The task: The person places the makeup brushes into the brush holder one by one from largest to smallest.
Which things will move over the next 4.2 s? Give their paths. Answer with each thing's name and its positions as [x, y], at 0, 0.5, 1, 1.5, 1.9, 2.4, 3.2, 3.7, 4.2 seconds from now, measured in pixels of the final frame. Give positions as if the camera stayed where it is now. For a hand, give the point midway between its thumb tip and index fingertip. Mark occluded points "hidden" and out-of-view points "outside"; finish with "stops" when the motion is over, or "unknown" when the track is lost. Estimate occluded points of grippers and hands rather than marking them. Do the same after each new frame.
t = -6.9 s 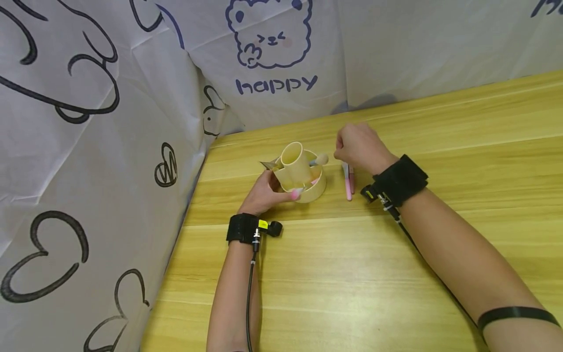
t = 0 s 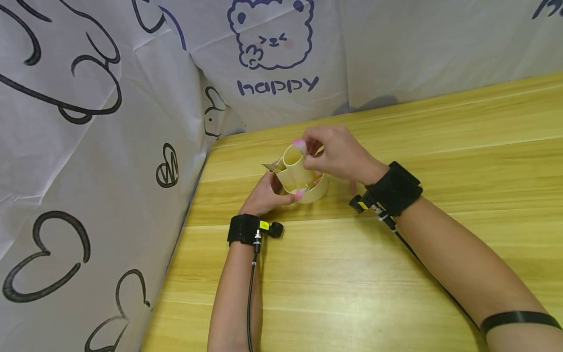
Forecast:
pink makeup brush with pink-tipped white bristles: [309, 161] [310, 161] [313, 169] [314, 184] stops

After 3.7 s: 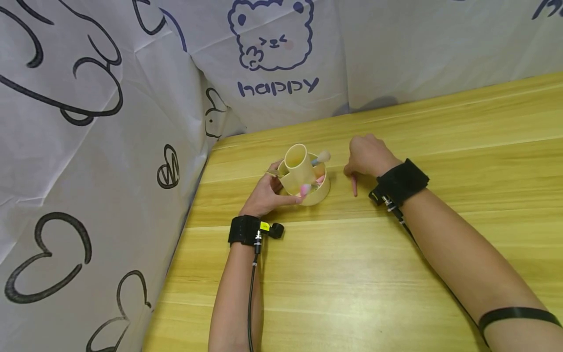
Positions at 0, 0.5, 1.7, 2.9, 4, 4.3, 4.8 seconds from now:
dusty rose makeup brush with orange bristles: [354, 178] [356, 177] [354, 164] [353, 162] [344, 149] [339, 146] [323, 146]
right hand: [347, 171] [348, 170] [344, 162] [342, 160] [334, 144] [330, 139] [317, 140]

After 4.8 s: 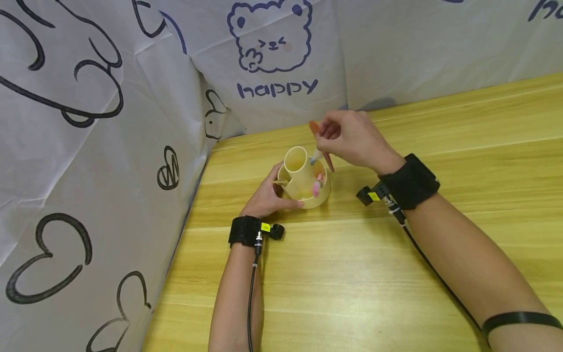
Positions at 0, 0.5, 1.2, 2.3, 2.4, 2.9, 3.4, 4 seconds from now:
dusty rose makeup brush with orange bristles: [322, 147] [314, 150] [307, 161] [305, 173] [305, 174] [297, 197] stops
right hand: [316, 141] [308, 144] [298, 156] [296, 171] [296, 171] [299, 167] [301, 163] [304, 162]

